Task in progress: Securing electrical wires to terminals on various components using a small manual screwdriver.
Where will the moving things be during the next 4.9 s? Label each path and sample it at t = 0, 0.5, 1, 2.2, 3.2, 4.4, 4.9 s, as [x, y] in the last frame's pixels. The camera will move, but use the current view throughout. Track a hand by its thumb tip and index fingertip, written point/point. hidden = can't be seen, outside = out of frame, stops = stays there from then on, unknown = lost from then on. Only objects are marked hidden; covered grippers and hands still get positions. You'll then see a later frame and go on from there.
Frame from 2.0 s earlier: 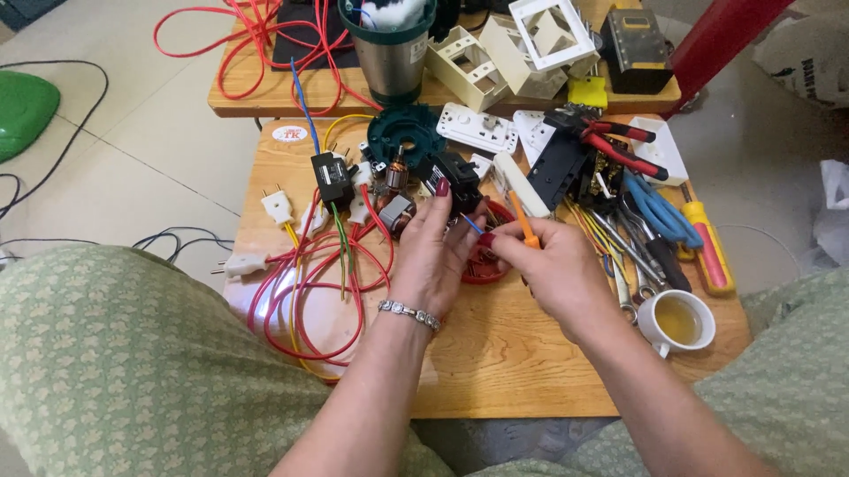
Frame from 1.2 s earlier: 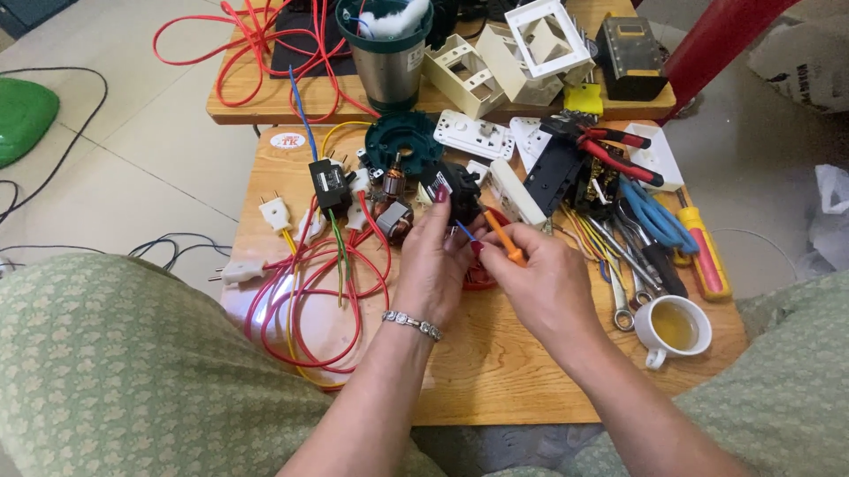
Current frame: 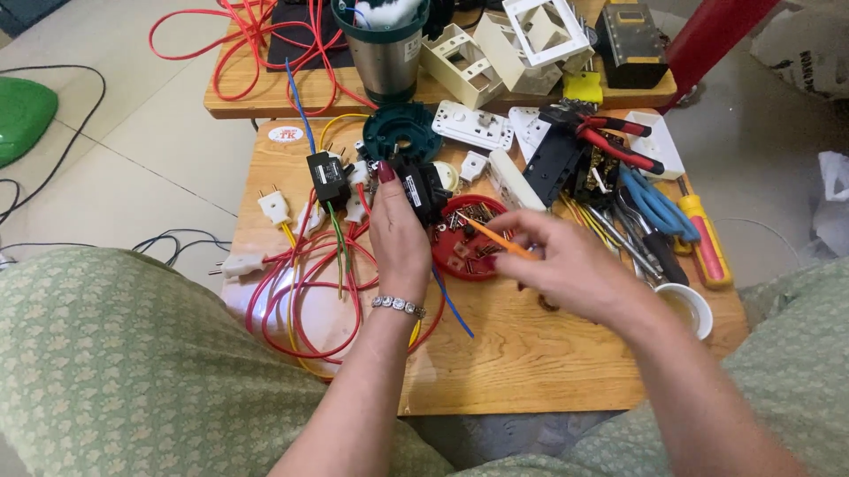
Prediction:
black electrical component with white label: [423, 191] [433, 195] [436, 199] [448, 203] [459, 210] stops
small orange screwdriver: [496, 237] [499, 237] [493, 236] [494, 245] [497, 253] stops
short blue wire: [451, 305] [451, 312] [451, 314] [448, 321] [442, 325] [438, 330] [435, 336]
left hand: [389, 171]/[418, 177] [399, 180]/[431, 195] [401, 179]/[433, 202] [417, 188]/[447, 201] [433, 185]/[448, 216] [442, 186]/[449, 214] [441, 188]/[451, 219]
right hand: [507, 265]/[493, 231] [534, 261]/[508, 242] [524, 259]/[502, 238] [522, 260]/[504, 246] [524, 258]/[506, 268] [522, 255]/[515, 262] [519, 253]/[508, 260]

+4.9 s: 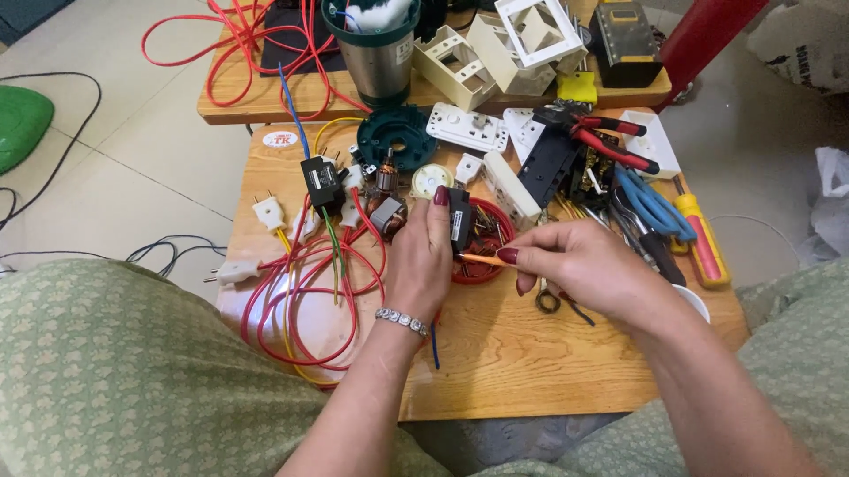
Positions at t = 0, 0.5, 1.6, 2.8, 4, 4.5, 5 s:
black electrical component with white label: [459, 219] [452, 221] [465, 231] [474, 237] [469, 237] [428, 196] [446, 194]
small orange screwdriver: [495, 261] [492, 265] [493, 272] [494, 274] [492, 278] [489, 233] [491, 230]
short blue wire: [434, 342] [425, 342] [428, 358] [438, 362] [439, 365] [466, 296] [491, 280]
left hand: [437, 194]/[448, 224] [433, 191]/[439, 216] [442, 204]/[444, 225] [453, 212]/[456, 235] [447, 209]/[451, 235] [398, 174]/[421, 177] [423, 173]/[440, 200]
right hand: [517, 258]/[506, 264] [503, 283]/[485, 268] [510, 282]/[491, 281] [513, 281]/[501, 295] [510, 279]/[496, 295] [472, 257]/[475, 262] [467, 261]/[466, 257]

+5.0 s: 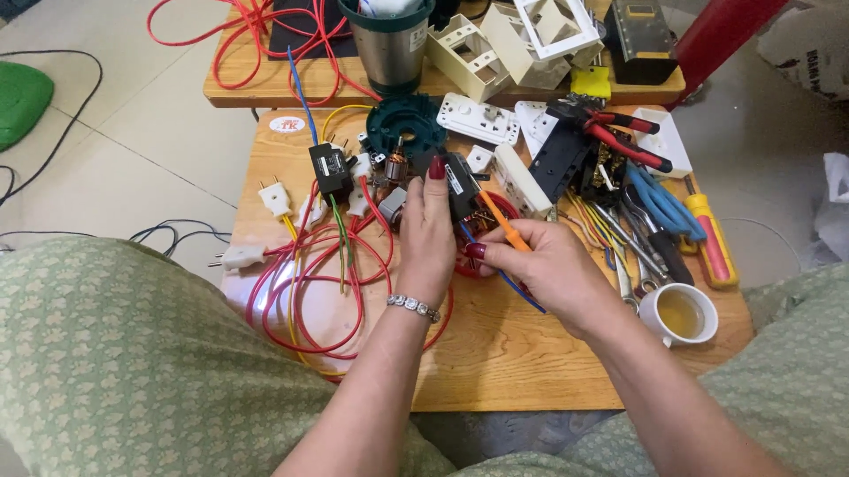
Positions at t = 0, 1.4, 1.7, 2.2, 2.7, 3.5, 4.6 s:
black electrical component with white label: [459, 184] [415, 193] [417, 188] [428, 192] [442, 199] [444, 199] [458, 209]
small orange screwdriver: [503, 221] [479, 230] [480, 233] [480, 238] [486, 244] [488, 245] [486, 256]
short blue wire: [501, 272] [462, 268] [459, 286] [437, 304] [438, 313] [439, 314] [424, 333]
left hand: [438, 162]/[451, 190] [376, 174]/[429, 193] [367, 163]/[430, 163] [395, 156]/[434, 186] [414, 162]/[439, 185] [411, 170]/[447, 189] [434, 176]/[454, 193]
right hand: [479, 251]/[476, 248] [449, 264]/[455, 265] [498, 211]/[479, 231] [509, 257]/[482, 240] [509, 256]/[489, 242] [510, 252]/[490, 243] [504, 269]/[484, 254]

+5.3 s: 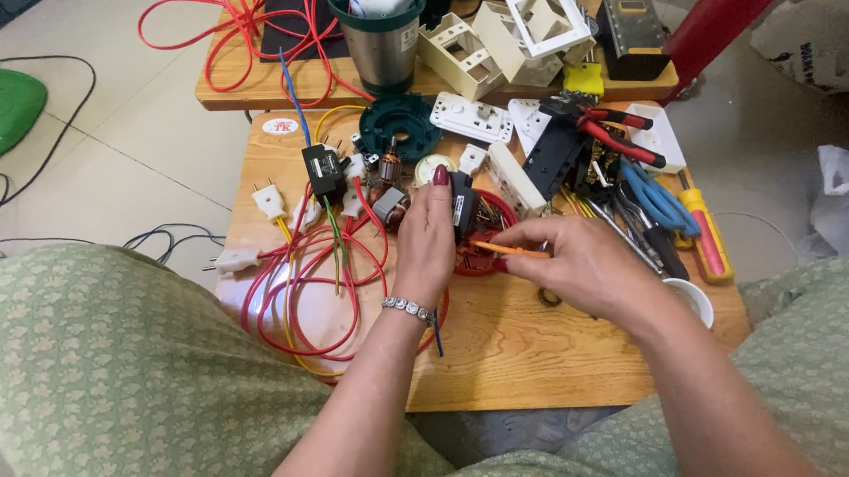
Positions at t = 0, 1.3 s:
black electrical component with white label: [463, 207] [427, 189]
small orange screwdriver: [505, 249] [556, 232]
short blue wire: [438, 333] [462, 269]
left hand: [439, 176]/[457, 192] [395, 172]/[430, 181]
right hand: [517, 267]/[497, 252] [551, 271]/[557, 264]

